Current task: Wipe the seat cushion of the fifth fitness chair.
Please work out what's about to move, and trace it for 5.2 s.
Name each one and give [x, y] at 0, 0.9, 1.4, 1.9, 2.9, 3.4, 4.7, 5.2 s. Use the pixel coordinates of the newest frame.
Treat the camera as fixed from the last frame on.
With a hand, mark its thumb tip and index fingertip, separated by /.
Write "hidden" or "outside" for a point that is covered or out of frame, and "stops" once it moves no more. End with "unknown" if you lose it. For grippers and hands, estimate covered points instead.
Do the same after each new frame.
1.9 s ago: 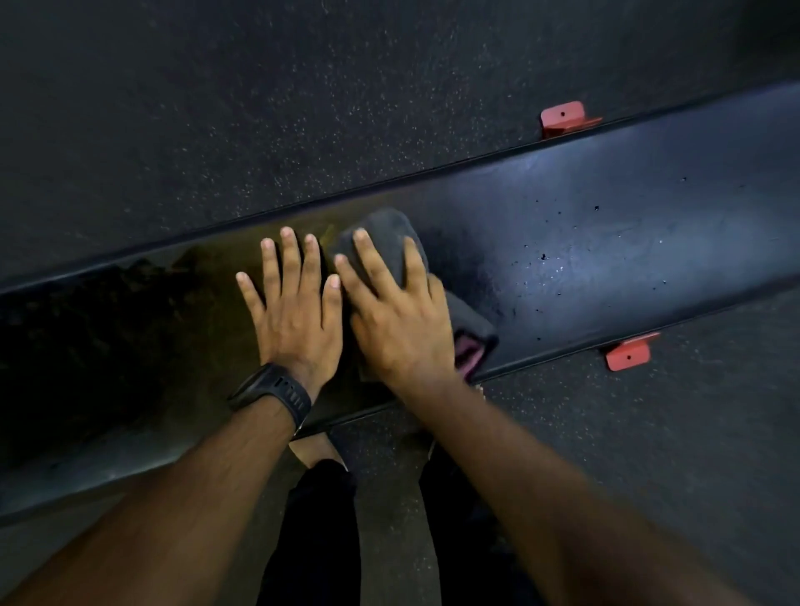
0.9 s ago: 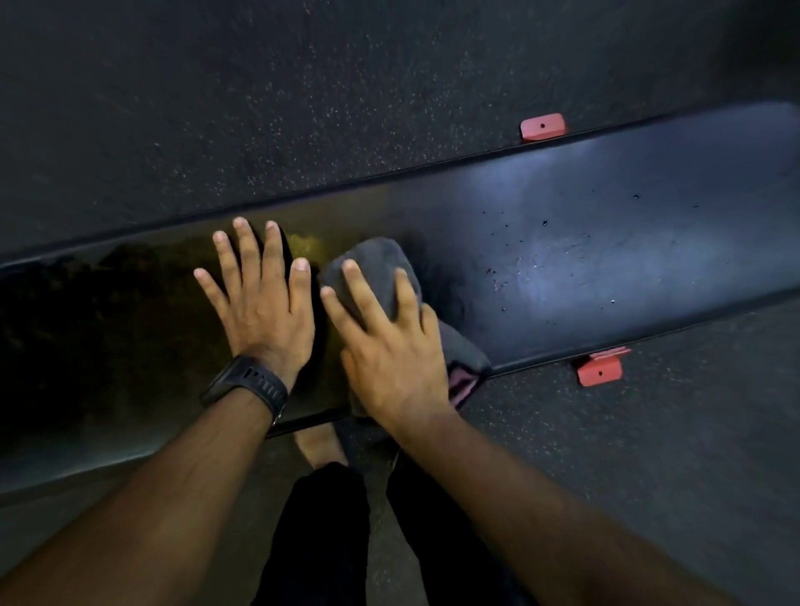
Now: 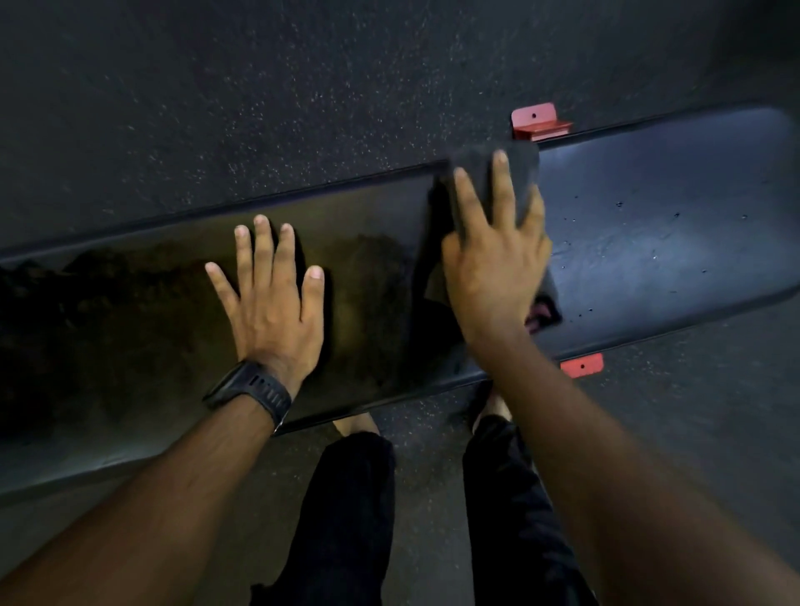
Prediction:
dark gray towel with pink underside: [495, 240] [453, 225] [459, 228] [473, 239] [531, 251] [560, 285] [673, 167] [658, 163]
left hand: [310, 269]/[280, 227] [367, 251]/[337, 209] [393, 240]/[357, 203] [412, 231]/[379, 188] [464, 214]/[427, 176] [518, 216]/[477, 176] [579, 187]/[536, 152] [586, 162]/[544, 129]
right hand: [454, 237]/[464, 174] [414, 239]/[394, 184] [412, 239]/[396, 183] [421, 247]/[410, 197] [480, 259]/[475, 201] [505, 293]/[512, 233] [630, 171]/[634, 111] [623, 172]/[614, 118]

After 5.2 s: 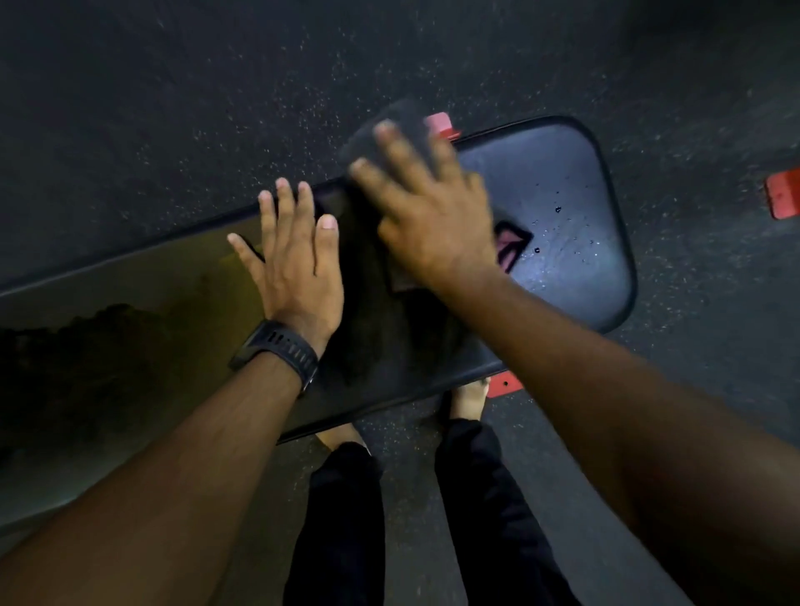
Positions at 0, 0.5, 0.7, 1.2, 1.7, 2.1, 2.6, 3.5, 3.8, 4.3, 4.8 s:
dark gray towel with pink underside: [430, 202] [447, 211] [533, 272] [552, 262] [567, 254] [553, 165] [554, 182] [538, 269] [594, 202] [539, 298] outside
left hand: [318, 218]/[293, 181] [359, 230]/[324, 188] [362, 234]/[323, 190] [378, 240]/[328, 188] [388, 231]/[345, 180] [408, 236]/[371, 178] [430, 231]/[403, 169] [445, 250]/[424, 184] [446, 247]/[429, 181] [507, 250]/[490, 220] unknown
right hand: [392, 216]/[370, 160] [413, 229]/[389, 171] [485, 264]/[505, 199] [502, 254]/[526, 190] [511, 250]/[535, 184] [509, 176]/[518, 106] [517, 193]/[507, 133] [488, 270]/[487, 214] [548, 189]/[574, 125] [495, 286]/[533, 232] unknown

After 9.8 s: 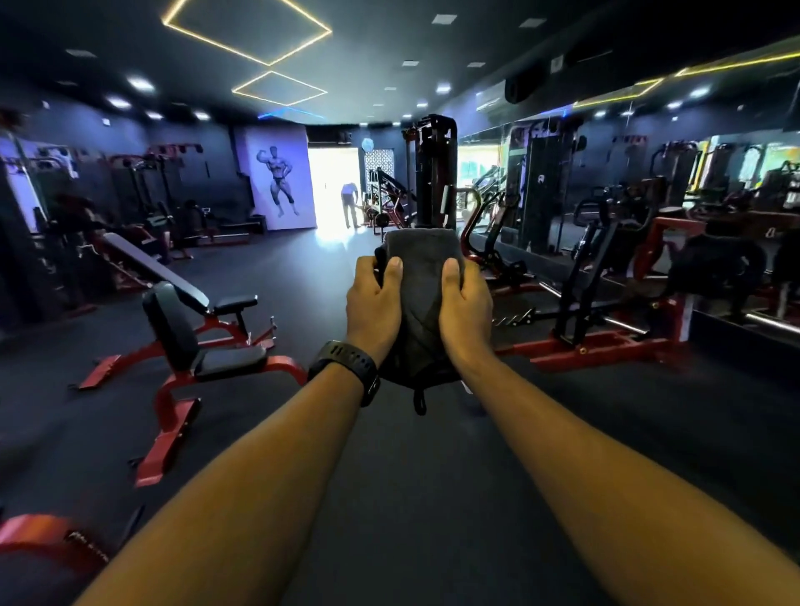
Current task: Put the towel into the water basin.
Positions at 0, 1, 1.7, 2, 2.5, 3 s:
dark gray towel with pink underside: [420, 309] [422, 221] [473, 219] [488, 242] [487, 310] [478, 359]
left hand: [394, 255]/[392, 266] [414, 201]/[416, 205] [471, 204]/[471, 208] [489, 227]/[488, 232] [491, 301]/[490, 305] [483, 351]/[483, 354]
right hand: [454, 260]/[444, 262] [435, 202]/[434, 208] [484, 207]/[484, 212] [499, 232]/[502, 237] [498, 307]/[498, 312] [489, 359]/[486, 361]

